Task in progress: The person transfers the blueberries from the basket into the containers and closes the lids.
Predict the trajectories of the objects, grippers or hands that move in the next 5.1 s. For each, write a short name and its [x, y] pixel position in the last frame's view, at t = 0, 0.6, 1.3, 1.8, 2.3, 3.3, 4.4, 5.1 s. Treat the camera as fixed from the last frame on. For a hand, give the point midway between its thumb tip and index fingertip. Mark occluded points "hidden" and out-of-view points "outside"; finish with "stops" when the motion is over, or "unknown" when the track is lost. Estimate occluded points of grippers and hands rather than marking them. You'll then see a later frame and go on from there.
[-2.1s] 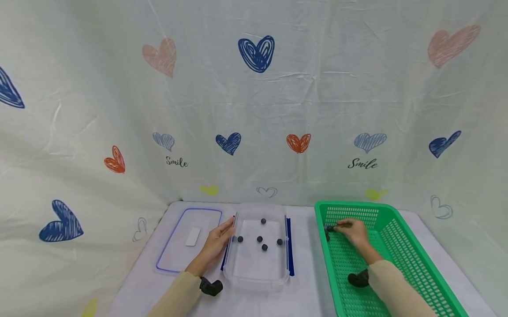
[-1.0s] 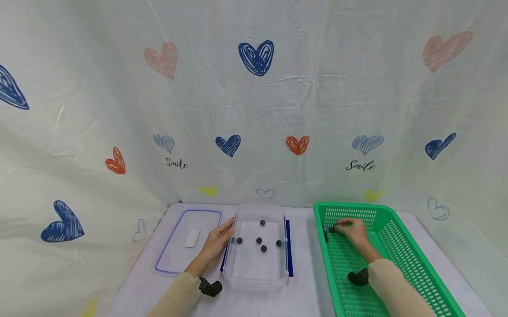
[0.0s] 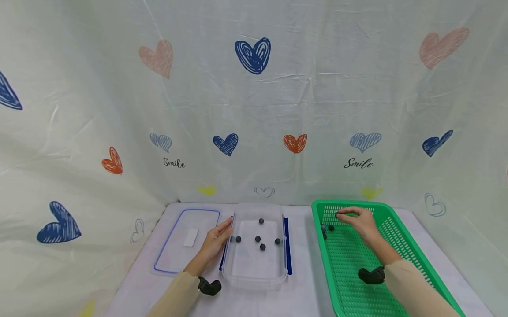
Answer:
dark blueberry: [337, 215] [336, 216] [317, 216] [298, 216] [281, 222] [267, 234] [265, 240] [268, 262]
right hand: [337, 216] [335, 216] [318, 217] [298, 218] [280, 224] [266, 236] [264, 242] [267, 235]

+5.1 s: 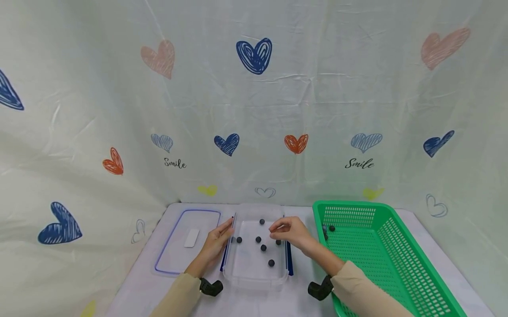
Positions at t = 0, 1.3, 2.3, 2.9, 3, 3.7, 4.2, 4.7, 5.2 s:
right hand: [268, 236] [300, 212] [324, 213] [328, 222] [328, 223] [326, 235] [327, 239] stops

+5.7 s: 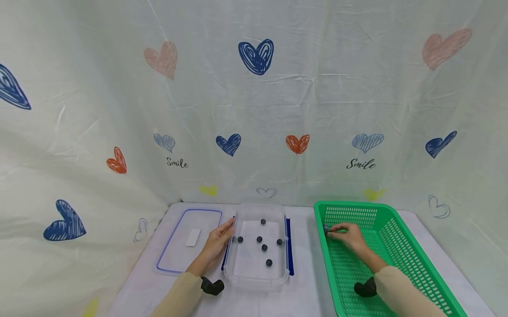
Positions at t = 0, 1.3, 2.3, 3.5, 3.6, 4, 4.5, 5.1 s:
dusty blue blueberry: [328, 232] [338, 216] [333, 210] [302, 212] [300, 211] [292, 214] [286, 217] [281, 225]
right hand: [329, 236] [337, 216] [333, 211] [302, 212] [300, 212] [292, 215] [285, 219] [279, 226]

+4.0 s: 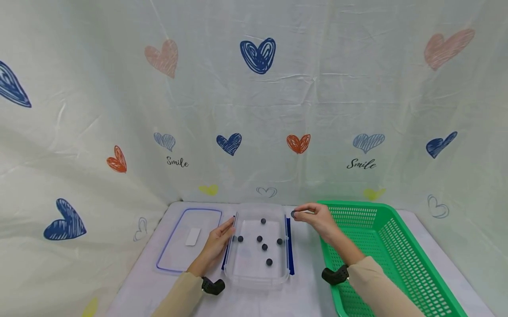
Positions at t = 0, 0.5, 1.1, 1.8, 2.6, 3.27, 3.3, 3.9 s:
dusty blue blueberry: [293, 214] [286, 217] [282, 225] [269, 255] stops
right hand: [293, 215] [285, 218] [280, 225] [279, 228] [290, 218] [313, 211] [314, 211] [330, 215]

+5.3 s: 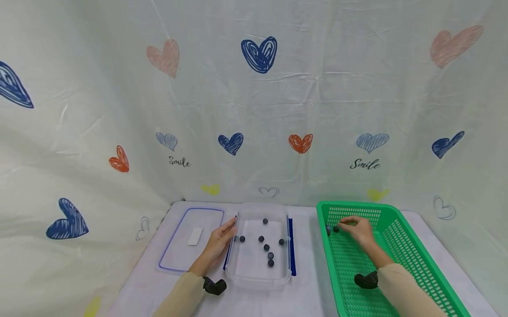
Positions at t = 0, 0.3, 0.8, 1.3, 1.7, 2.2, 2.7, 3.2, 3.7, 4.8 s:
dark blueberry: [336, 229] [336, 229] [337, 229] [336, 229] [337, 228] [340, 227] [339, 223] [340, 223] [340, 223] [330, 218]
right hand: [339, 226] [339, 227] [337, 230] [337, 231] [338, 230] [339, 227] [339, 224] [339, 224] [340, 224] [330, 219]

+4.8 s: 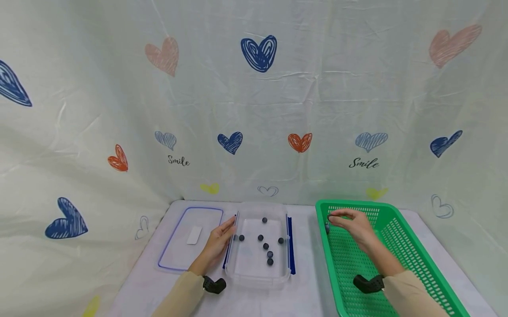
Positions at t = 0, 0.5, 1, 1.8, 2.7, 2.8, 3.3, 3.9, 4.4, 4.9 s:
dark blueberry: [329, 217] [315, 214] [295, 216] [280, 222] [268, 242] stops
right hand: [329, 218] [315, 215] [294, 217] [279, 225] [278, 224] [279, 222] [294, 214] [312, 207] [327, 209] [334, 215]

